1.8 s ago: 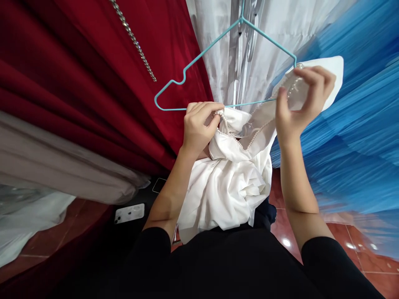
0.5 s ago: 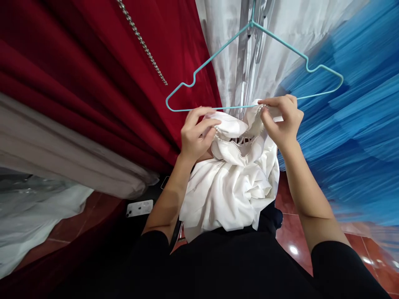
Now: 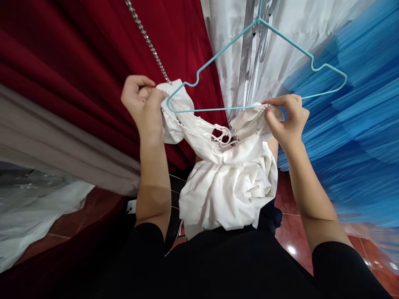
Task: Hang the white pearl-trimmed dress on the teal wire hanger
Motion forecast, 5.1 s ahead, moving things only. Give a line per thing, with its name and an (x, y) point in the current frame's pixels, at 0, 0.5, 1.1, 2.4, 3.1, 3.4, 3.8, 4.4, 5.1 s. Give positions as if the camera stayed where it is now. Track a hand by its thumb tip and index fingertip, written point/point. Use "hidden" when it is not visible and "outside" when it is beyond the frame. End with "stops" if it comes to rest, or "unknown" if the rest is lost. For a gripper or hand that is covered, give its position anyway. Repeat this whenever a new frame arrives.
white pearl-trimmed dress: (228, 166) (227, 167) (227, 168) (237, 162) (234, 163) (235, 163) (233, 164) (238, 165) (238, 164)
teal wire hanger: (258, 73) (255, 74) (254, 73) (249, 73) (254, 72) (254, 73) (253, 72) (252, 74) (245, 71)
left hand: (160, 93)/(149, 88) (151, 86)/(147, 70) (230, 90)/(233, 91) (233, 111)/(247, 112) (209, 100)/(219, 93) (183, 83)/(181, 72) (171, 106)/(168, 104) (226, 109)/(234, 108) (218, 110)/(227, 111)
right hand: (267, 107)/(262, 105) (266, 108)/(260, 107) (263, 109)/(260, 108) (336, 72)/(347, 70) (250, 109)/(245, 100) (249, 110)/(243, 110) (250, 109)/(243, 109) (270, 106)/(262, 100) (319, 74)/(315, 69)

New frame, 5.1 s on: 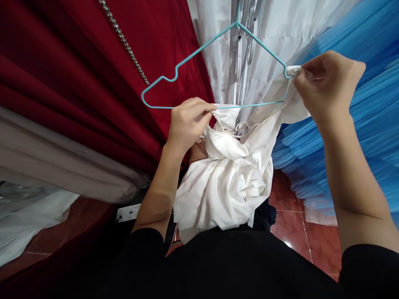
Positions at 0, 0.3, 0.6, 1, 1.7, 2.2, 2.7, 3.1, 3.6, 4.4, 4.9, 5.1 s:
white pearl-trimmed dress: (231, 164) (230, 164) (230, 164) (228, 165) (224, 171) (220, 167) (225, 168) (228, 161) stops
teal wire hanger: (234, 73) (234, 73) (234, 74) (238, 75) (253, 73) (252, 74) (250, 75) (235, 75) stops
left hand: (209, 111)/(218, 112) (209, 112)/(217, 112) (208, 113)/(217, 114) (213, 114)/(222, 115) (178, 131)/(179, 125) (169, 67)/(158, 70) (234, 112)/(245, 111) (221, 113)/(235, 112) (223, 113)/(237, 111) (219, 112)/(232, 111) stops
right hand: (303, 76)/(300, 71) (315, 90)/(312, 85) (314, 105)/(313, 100) (300, 110)/(301, 111) (262, 107)/(257, 105) (260, 110)/(258, 107) (260, 112)/(257, 107) (321, 101)/(326, 100) (315, 72)/(322, 76) (325, 75)/(315, 92) (254, 106)/(247, 99) (234, 115)/(227, 105)

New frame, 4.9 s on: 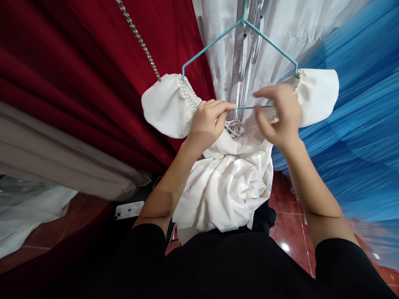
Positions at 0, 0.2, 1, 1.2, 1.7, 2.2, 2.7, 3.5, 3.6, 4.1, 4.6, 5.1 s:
white pearl-trimmed dress: (229, 162) (229, 163) (229, 162) (229, 164) (231, 166) (230, 166) (230, 165) (228, 172) (227, 173) (222, 167) (225, 169) (229, 162)
teal wire hanger: (241, 74) (241, 74) (246, 75) (244, 75) (247, 73) (241, 75) (238, 73) (250, 75) (248, 74) (250, 75) (250, 75) (245, 76)
left hand: (223, 111)/(235, 112) (224, 112)/(236, 111) (145, 80)/(137, 75) (168, 113)/(166, 109) (217, 109)/(224, 108) (213, 112)/(222, 110) (211, 113)/(220, 111) (211, 124)/(216, 123) (203, 130)/(204, 128) (160, 69)/(148, 73) (234, 110)/(242, 110) (226, 115)/(240, 114)
right hand: (258, 107)/(250, 99) (237, 115)/(229, 105) (247, 114)/(236, 109) (244, 114)/(233, 107) (243, 116)/(234, 108) (296, 77)/(299, 74) (313, 88)/(314, 90) (256, 111)/(252, 108) (255, 111)/(251, 108) (256, 111)/(254, 108) (257, 113)/(257, 113) (330, 102)/(336, 106)

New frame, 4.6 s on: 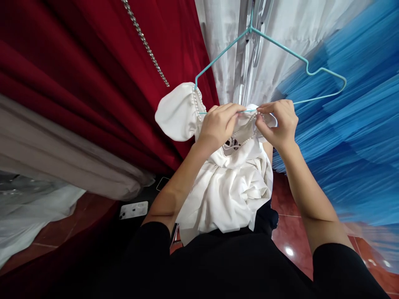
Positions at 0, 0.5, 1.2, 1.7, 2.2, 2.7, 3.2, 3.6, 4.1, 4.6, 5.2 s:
teal wire hanger: (251, 79) (246, 80) (245, 79) (246, 79) (246, 78) (248, 77) (249, 78) (244, 77) (247, 77) (240, 76) (247, 77)
left hand: (235, 112)/(244, 112) (228, 117)/(242, 116) (228, 116)/(240, 117) (228, 116)/(241, 117) (229, 115)/(242, 115) (189, 90)/(184, 74) (153, 74)/(147, 75) (206, 129)/(208, 130) (221, 114)/(228, 112) (218, 113)/(223, 111) (221, 115)/(228, 113)
right hand: (259, 115)/(259, 115) (332, 103)/(338, 107) (312, 74)/(313, 68) (297, 82)/(303, 86) (239, 117)/(236, 103) (241, 116)/(234, 113) (243, 116)/(237, 113) (241, 118)/(234, 112) (253, 114)/(246, 105) (295, 86)/(295, 79) (314, 107)/(314, 104)

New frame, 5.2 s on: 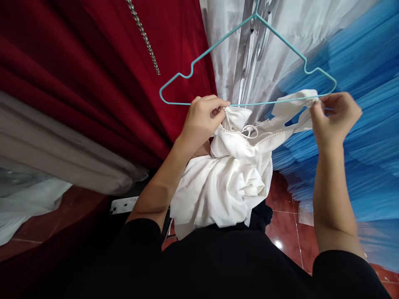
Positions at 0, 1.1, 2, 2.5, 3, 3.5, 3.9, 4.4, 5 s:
left hand: (222, 110)/(229, 108) (161, 97)/(163, 101) (239, 111)/(251, 111) (232, 110)/(247, 111) (232, 110)/(247, 110) (232, 111)/(244, 112) (222, 102)/(233, 98) (177, 74)/(174, 59) (187, 108)/(182, 109)
right hand: (315, 106)/(315, 104) (267, 106)/(266, 104) (263, 111)/(262, 109) (333, 97)/(338, 103) (313, 73)/(321, 74) (250, 108)/(247, 98) (242, 110)/(239, 99) (245, 109)/(238, 107) (242, 108)/(240, 109)

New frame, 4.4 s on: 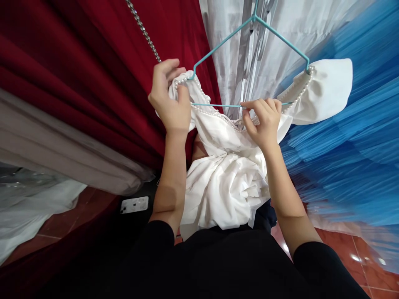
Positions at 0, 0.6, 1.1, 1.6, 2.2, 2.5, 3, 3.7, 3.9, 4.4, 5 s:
white pearl-trimmed dress: (232, 162) (232, 165) (235, 167) (235, 166) (234, 164) (234, 165) (232, 172) (234, 172) (233, 172) (223, 167) (229, 169)
teal wire hanger: (252, 71) (251, 73) (251, 72) (246, 73) (241, 72) (246, 72) (247, 72) (255, 70) stops
left hand: (179, 79)/(175, 64) (189, 111)/(184, 112) (229, 111)/(237, 100) (226, 113)/(233, 110) (224, 113)/(227, 114) (228, 111)/(231, 113) (230, 113)/(234, 115) (229, 119)/(237, 112) (205, 126)/(204, 120) (170, 60)/(156, 70) (240, 110)/(250, 113)
right hand: (246, 110)/(240, 108) (243, 109)/(241, 110) (244, 113)/(239, 111) (294, 88)/(304, 68) (334, 89)/(343, 85) (320, 115)/(327, 116) (255, 112)/(249, 108) (252, 122)/(250, 120) (253, 115)/(251, 113) (256, 114)/(256, 114) (256, 118)/(256, 115)

